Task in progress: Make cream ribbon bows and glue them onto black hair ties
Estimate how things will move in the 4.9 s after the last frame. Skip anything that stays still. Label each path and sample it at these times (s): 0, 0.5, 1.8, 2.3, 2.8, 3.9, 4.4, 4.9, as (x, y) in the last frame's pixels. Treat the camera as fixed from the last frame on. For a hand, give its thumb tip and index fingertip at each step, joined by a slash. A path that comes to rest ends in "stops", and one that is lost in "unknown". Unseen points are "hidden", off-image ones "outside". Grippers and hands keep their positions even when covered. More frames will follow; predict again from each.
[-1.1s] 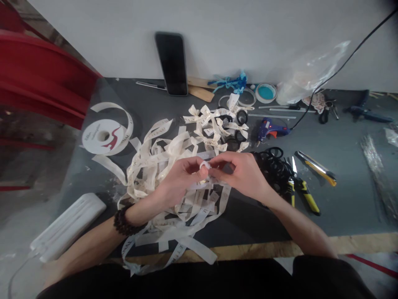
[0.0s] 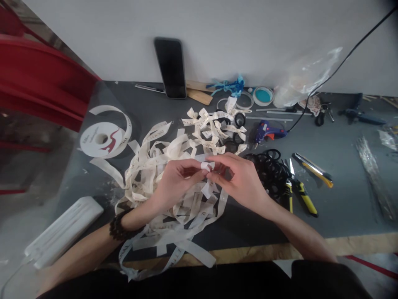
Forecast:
left hand: (210, 171)/(210, 170) (209, 171)/(208, 172) (208, 175)/(210, 160) (207, 168)/(207, 150) (207, 168)/(209, 170) (206, 165)/(203, 172) (206, 168)/(206, 168) (208, 168)/(203, 165)
right hand: (208, 173)/(205, 162) (211, 172)/(214, 172) (207, 182)/(214, 168) (208, 173)/(214, 162) (210, 168)/(216, 158) (212, 164)/(213, 156) (209, 168)/(210, 156) (208, 170)/(206, 165)

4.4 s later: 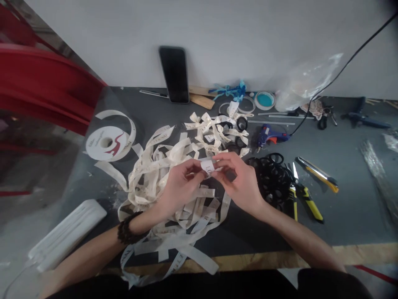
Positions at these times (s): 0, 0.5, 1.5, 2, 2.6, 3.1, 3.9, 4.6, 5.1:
left hand: (208, 172)/(208, 171) (210, 171)/(205, 169) (205, 164)/(200, 156) (204, 166)/(197, 154) (208, 171)/(204, 162) (208, 169)/(205, 158) (213, 174)/(210, 166) (212, 178)/(209, 182) (207, 169)/(202, 170)
right hand: (211, 171)/(212, 159) (210, 174)/(209, 168) (211, 174)/(212, 175) (211, 176)/(213, 176) (210, 175)/(210, 176) (210, 176)/(209, 176) (210, 177)/(209, 173) (219, 162)/(219, 157) (209, 172)/(210, 164)

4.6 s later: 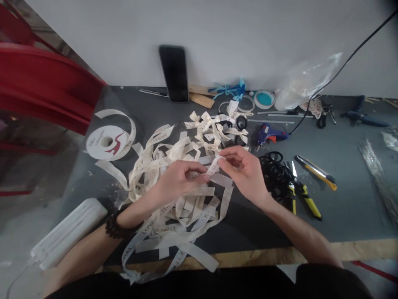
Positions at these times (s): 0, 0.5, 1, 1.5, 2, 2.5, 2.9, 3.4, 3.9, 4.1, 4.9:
cream ribbon bow: (213, 169) (205, 164) (206, 165) (208, 168) (207, 168) (208, 168) (208, 167) (207, 174) (212, 183) (219, 188) (218, 178)
left hand: (212, 177)/(210, 181) (207, 168)/(203, 169) (208, 170)/(204, 168) (211, 174)/(202, 174) (210, 174)/(203, 177) (208, 170)/(204, 176) (209, 172)/(204, 173) (198, 169)/(202, 172) (195, 190)/(219, 190) (203, 190)/(225, 191) (217, 182)/(211, 173)
right hand: (219, 161)/(219, 156) (209, 171)/(210, 164) (207, 180)/(210, 173) (209, 174)/(211, 166) (211, 170)/(214, 173) (214, 172)/(213, 174) (211, 174)/(210, 174) (210, 188)/(218, 189) (275, 148)/(282, 143) (286, 138)/(290, 132) (275, 139)/(279, 135)

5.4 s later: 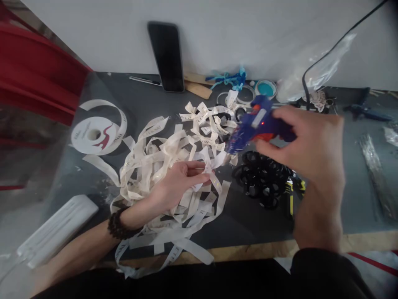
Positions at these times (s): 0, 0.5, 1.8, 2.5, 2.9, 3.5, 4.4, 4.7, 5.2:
blue hot glue gun: (260, 123) (228, 138) (230, 139) (232, 140) (230, 141) (280, 109) (271, 126) stops
left hand: (210, 173)/(207, 165) (212, 177)/(207, 166) (211, 174)/(209, 168) (212, 175)/(209, 169) (213, 177)/(211, 172) (215, 180)/(214, 180) (213, 177)/(211, 167) (213, 178)/(212, 168) (212, 179)/(211, 170)
right hand: (259, 137)/(266, 126) (242, 144)/(236, 135) (245, 144)/(237, 138) (247, 144)/(236, 138) (247, 143)/(237, 139) (272, 123)/(287, 102) (272, 135)/(282, 124) (272, 139)/(274, 138) (253, 167)/(256, 167)

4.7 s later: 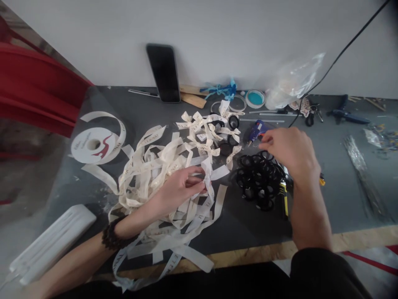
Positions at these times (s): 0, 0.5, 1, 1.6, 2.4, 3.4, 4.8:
cream ribbon bow: (210, 175) (210, 176) (210, 176) (210, 175) (206, 170) (203, 168) (205, 166)
black hair tie: hidden hidden hidden (235, 162) (218, 181) (207, 180) (205, 180)
left hand: (209, 183)/(208, 173) (209, 184)/(208, 176) (208, 183)/(208, 177) (208, 182)/(207, 176) (205, 179)/(204, 173) (194, 175)/(198, 170) (192, 178)/(201, 173)
right hand: (263, 144)/(265, 143) (247, 171)/(250, 171) (253, 170)/(244, 165) (240, 158)/(226, 159) (216, 176)/(213, 178) (209, 171)/(213, 174) (209, 171)/(215, 179)

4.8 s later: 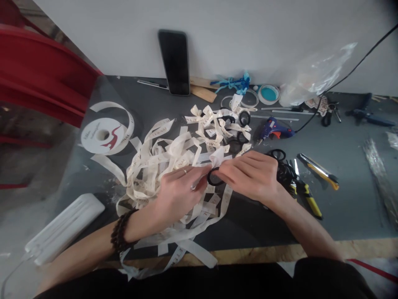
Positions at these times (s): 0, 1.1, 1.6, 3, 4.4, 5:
cream ribbon bow: (215, 162) (215, 164) (212, 162) (215, 162) (207, 165) (209, 164)
black hair tie: (215, 177) (215, 180) (216, 179) (236, 167) hidden hidden
left hand: (202, 174)/(211, 170) (202, 176)/(211, 171) (204, 178)/(212, 174) (201, 160)/(197, 149) (205, 161)/(202, 154) (207, 167)/(203, 153)
right hand: (220, 168)/(225, 176) (215, 173)/(218, 174) (220, 167)/(223, 174) (221, 165)/(216, 167) (214, 168)/(210, 165) (211, 168)/(217, 170)

